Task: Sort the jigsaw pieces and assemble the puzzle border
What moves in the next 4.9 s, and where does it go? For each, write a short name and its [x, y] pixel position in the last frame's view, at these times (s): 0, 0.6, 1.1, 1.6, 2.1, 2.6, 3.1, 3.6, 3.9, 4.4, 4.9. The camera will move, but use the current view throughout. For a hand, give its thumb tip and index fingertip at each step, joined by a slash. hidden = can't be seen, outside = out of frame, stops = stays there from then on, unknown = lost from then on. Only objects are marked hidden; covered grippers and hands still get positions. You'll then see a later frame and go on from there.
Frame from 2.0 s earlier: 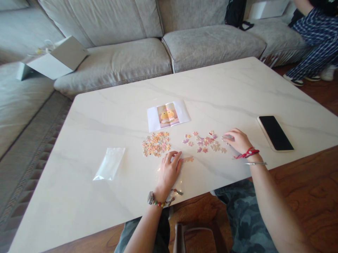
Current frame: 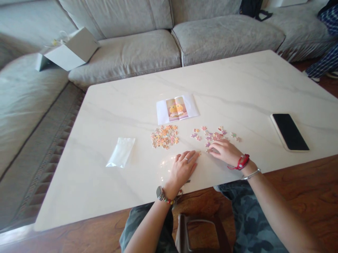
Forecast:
pale pink-green jigsaw edge piece: [207, 150] [200, 155] stops
pale green jigsaw edge piece: [233, 135] [233, 135] [233, 135] [233, 135] [233, 135] [233, 135] [233, 135] [233, 135] [233, 135] [234, 135] [201, 154]
right hand: [212, 151]/[211, 152] [202, 155]/[202, 159] [202, 154]/[202, 157] [202, 155]/[203, 158] [202, 155]/[200, 158] [206, 162]/[200, 161] [238, 136]/[232, 133] [232, 148]/[230, 147] [239, 142]/[237, 140] [232, 135]/[232, 135] [202, 153]/[200, 155]

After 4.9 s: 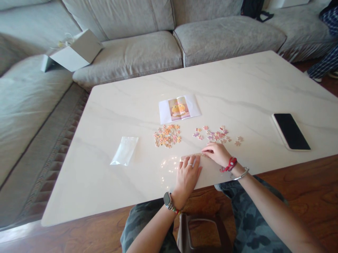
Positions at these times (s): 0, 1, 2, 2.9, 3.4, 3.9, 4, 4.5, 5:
left hand: [199, 168]/[200, 158] [200, 168]/[201, 156] [183, 160]/[186, 156] [182, 161]/[186, 157] [182, 158]/[184, 153] [173, 157]/[173, 150] [173, 157]/[174, 150] [175, 157]/[177, 151] [175, 157]/[177, 151]
right hand: [203, 152]/[201, 154] [215, 142]/[212, 142] [233, 141]/[230, 138] [204, 153]/[202, 155] [205, 153]/[199, 153] [242, 142]/[240, 139] [240, 142]/[238, 141] [239, 140]/[237, 140] [234, 139]/[235, 139]

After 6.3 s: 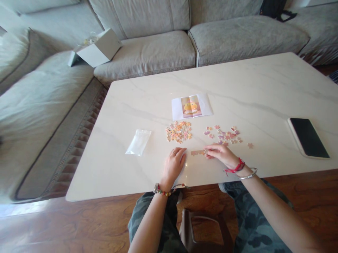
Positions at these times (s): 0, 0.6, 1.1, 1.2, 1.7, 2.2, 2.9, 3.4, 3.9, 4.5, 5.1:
beige jigsaw piece: [204, 152] [201, 154] [206, 152] [209, 150] [250, 139] [241, 145] [193, 153] [230, 133] [246, 142] [248, 141] [249, 141]
pink jigsaw edge piece: hidden hidden hidden hidden hidden hidden hidden hidden hidden [239, 137] [193, 154]
left hand: [185, 155]/[187, 150] [186, 155]/[188, 151] [187, 156]/[189, 151] [187, 156]/[189, 151] [188, 154]/[191, 149] [189, 154]/[191, 150] [188, 157]/[191, 152] [190, 157]/[194, 153] [190, 154]/[193, 149] [188, 154]/[191, 149] [188, 156]/[192, 152]
right hand: [207, 152]/[203, 149] [201, 156]/[201, 153] [208, 153]/[208, 151] [211, 151]/[209, 147] [253, 139]/[252, 136] [242, 148]/[241, 146] [201, 158]/[194, 156] [233, 138]/[229, 134] [248, 144]/[245, 144] [241, 140]/[240, 140] [199, 156]/[194, 155]

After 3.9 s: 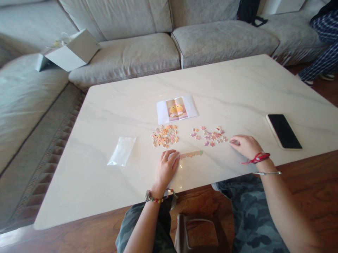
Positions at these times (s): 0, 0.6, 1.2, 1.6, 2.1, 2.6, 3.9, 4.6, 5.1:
pink jigsaw edge piece: hidden [224, 137] [180, 158] [185, 158] [181, 159] [181, 160] [177, 160] [182, 160] [182, 160]
left hand: [178, 159]/[180, 153] [175, 159]/[178, 154] [175, 161]/[179, 156] [174, 161]/[178, 155] [178, 162]/[181, 156] [179, 162]/[180, 157] [179, 160]/[179, 155] [173, 143]/[171, 139] [169, 146]/[168, 142]
right hand: [233, 143]/[231, 143] [226, 140]/[226, 140] [187, 160]/[182, 159] [186, 157]/[186, 156] [184, 162]/[184, 162] [186, 160]/[185, 161] [191, 150]/[194, 153] [223, 135]/[222, 136] [224, 141]/[223, 140]

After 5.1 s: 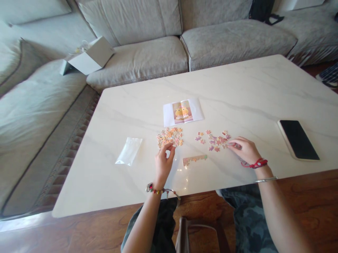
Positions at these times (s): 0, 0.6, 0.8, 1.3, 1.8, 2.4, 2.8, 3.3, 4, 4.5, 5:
greenish jigsaw edge piece: hidden hidden hidden hidden hidden hidden hidden hidden hidden [210, 139] [206, 153]
left hand: [174, 149]/[173, 145] [180, 154]/[180, 149] [183, 151]/[184, 147] [183, 152]/[184, 148] [180, 150]/[182, 146] [183, 151]/[185, 148] [183, 151]/[185, 148] [184, 150]/[186, 147] [189, 146]/[191, 143] [189, 147]/[191, 144] [192, 156]/[194, 152]
right hand: [229, 146]/[228, 146] [228, 149]/[227, 145] [229, 144]/[226, 142] [228, 139]/[225, 137] [227, 144]/[227, 144] [227, 147]/[227, 147] [227, 147]/[227, 148] [219, 139]/[216, 137] [224, 138]/[223, 136] [210, 138]/[211, 137] [212, 154]/[207, 153]

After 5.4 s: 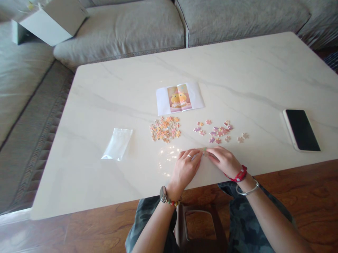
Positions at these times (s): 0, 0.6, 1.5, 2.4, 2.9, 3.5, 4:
left hand: [199, 161]/[204, 155] [199, 166]/[206, 156] [201, 164]/[205, 156] [178, 154]/[177, 152] [174, 154]/[174, 149] stops
right hand: [212, 156]/[206, 153] [210, 156]/[208, 155] [210, 154]/[205, 151] [246, 129]/[241, 129] [243, 132]/[240, 132] [244, 137]/[244, 134] [244, 135]/[245, 136]

